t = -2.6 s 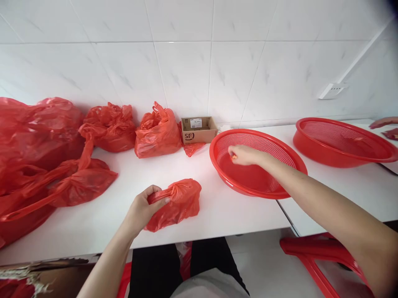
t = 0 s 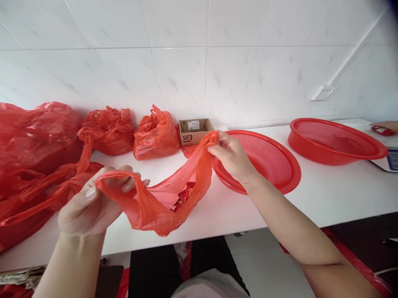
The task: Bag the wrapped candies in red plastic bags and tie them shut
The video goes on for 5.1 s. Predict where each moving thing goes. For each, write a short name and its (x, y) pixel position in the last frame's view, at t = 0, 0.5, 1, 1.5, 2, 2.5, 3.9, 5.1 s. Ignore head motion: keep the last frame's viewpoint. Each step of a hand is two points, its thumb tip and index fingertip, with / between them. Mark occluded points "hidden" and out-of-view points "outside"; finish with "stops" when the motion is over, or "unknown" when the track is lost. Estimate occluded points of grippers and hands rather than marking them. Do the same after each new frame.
red plastic bag: (167, 203) (173, 208) (175, 210) (173, 207) (175, 205) (174, 209) (121, 157) (108, 163)
left hand: (92, 189)/(102, 190) (142, 183)/(148, 146) unknown
right hand: (208, 147)/(207, 149) (191, 157)/(188, 158) (177, 168)/(176, 169) (175, 171)/(164, 169) (188, 186)/(188, 193) (186, 197)/(188, 188) (188, 184)/(189, 189) (187, 189)/(186, 193)

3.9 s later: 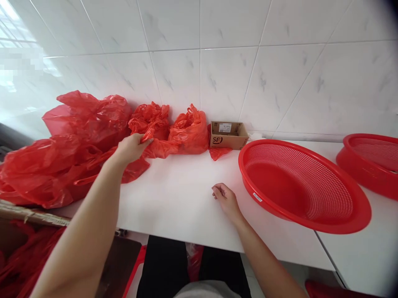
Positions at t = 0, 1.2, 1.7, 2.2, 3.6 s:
red plastic bag: (159, 148) (150, 150) stops
red plastic bag: hidden (194, 119) (196, 147) (199, 198) (193, 200)
left hand: (151, 141)/(144, 148) (195, 118)/(193, 118) unknown
right hand: (215, 187)/(214, 191) (212, 191)/(210, 196) (212, 190)/(210, 194) (221, 189)/(216, 190) (224, 190)/(225, 189)

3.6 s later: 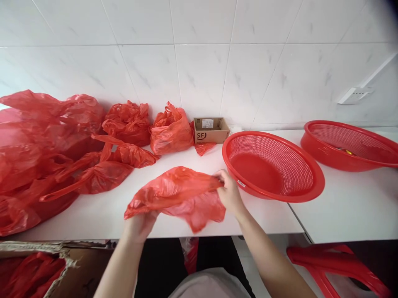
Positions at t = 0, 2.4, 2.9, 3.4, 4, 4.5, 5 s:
red plastic bag: (182, 195) (159, 182) (174, 203) (181, 211) (203, 205) (194, 209) (194, 203)
red plastic colander basket: (350, 147) (249, 168) (260, 161) stops
red and white wrapped candy: hidden (255, 182) (265, 177) (265, 177) (256, 167) (203, 182) (203, 189)
red candy packet with round logo: hidden (255, 171) (269, 166) (269, 166) (269, 166) (269, 166) (263, 169)
bunch of red and gold wrapped candies: (346, 151) (240, 160) (255, 156) stops
left hand: (151, 192)/(152, 190) (153, 187)/(151, 185) (171, 201)/(166, 197) unknown
right hand: (211, 182)/(211, 181) (296, 196)/(298, 192) (278, 203)/(274, 185) (222, 216)/(211, 208) (258, 176)/(253, 167) (205, 200)/(195, 188) (265, 178)/(262, 173)

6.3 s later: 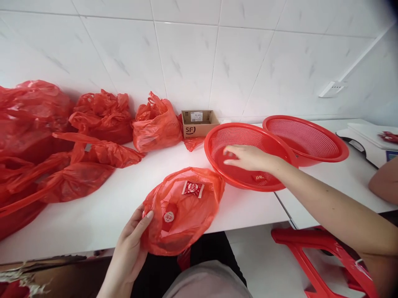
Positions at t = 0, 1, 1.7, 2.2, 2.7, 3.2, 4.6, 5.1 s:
red plastic bag: (182, 210) (184, 211) (185, 210) (178, 214) (179, 208) (180, 212) (170, 215) (185, 201)
small red candy with gold lettering: (259, 177) (259, 177) (259, 177) (259, 177) (178, 222) (179, 223) hidden hidden
bunch of red and gold wrapped candies: (244, 150) (242, 149) (237, 140) (185, 191) (177, 201) (177, 203) hidden hidden
left hand: (157, 213)/(152, 202) (155, 212)/(150, 200) (155, 208)/(150, 196) (149, 206)/(144, 193) (143, 218)/(130, 201) (139, 229)/(139, 224) (69, 187)/(60, 165) (74, 160)/(93, 163)
right hand: (227, 166)/(225, 160) (241, 156)/(236, 142) (237, 141)/(230, 132) (194, 194)/(182, 186) (223, 193)/(214, 192) (225, 196)/(217, 181) (235, 158)/(228, 153) (248, 143)/(241, 136)

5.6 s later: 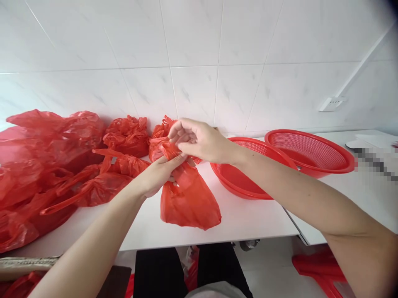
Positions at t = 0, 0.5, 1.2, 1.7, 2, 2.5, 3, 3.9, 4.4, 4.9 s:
red plastic bag: (188, 197) (178, 197) (186, 207) (184, 214) (181, 220) (186, 209) (187, 212) (100, 209) (154, 206) (153, 225)
left hand: (189, 153)/(193, 165) (190, 178)/(192, 181) (166, 189)/(177, 180) (153, 199)/(159, 197) (176, 190)/(180, 193) (169, 184)/(171, 196) (175, 195)/(178, 197) (114, 196)/(116, 205) (136, 195)/(139, 201) (118, 189)/(124, 191)
right hand: (180, 151)/(171, 144) (191, 160)/(186, 159) (193, 185)/(192, 190) (210, 196)/(209, 203) (194, 198)/(190, 198) (203, 185)/(201, 187) (193, 193)/(194, 195) (207, 212)/(218, 220) (172, 214)/(173, 202) (177, 228)/(180, 240)

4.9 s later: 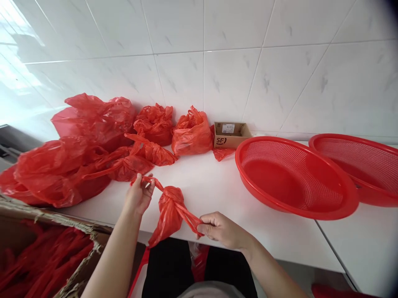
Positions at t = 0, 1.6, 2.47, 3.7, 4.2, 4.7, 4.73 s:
red plastic bag: (169, 212) (145, 180) (145, 180) hidden hidden outside outside
left hand: (143, 173)/(148, 176) (176, 194)/(165, 182) (185, 206)/(183, 198) unknown
right hand: (196, 226)/(197, 239) (297, 193)/(325, 180) (312, 172)/(316, 159) (182, 196)/(180, 195) (151, 213)/(150, 212) (151, 213)/(150, 212) (151, 210)/(149, 209)

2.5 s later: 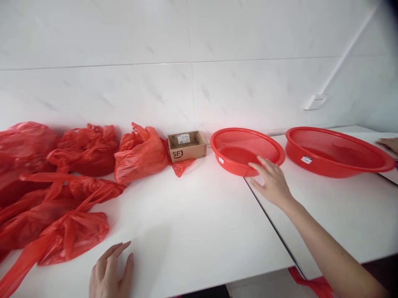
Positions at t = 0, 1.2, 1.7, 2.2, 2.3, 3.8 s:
red plastic bag: (90, 190) (90, 190) (90, 190) (90, 190) (90, 190) (92, 202)
right hand: (254, 173)/(254, 160) (121, 247)/(120, 245) (76, 291)/(77, 287) (77, 289)/(76, 287) (76, 285)/(75, 282) (91, 205)/(97, 199)

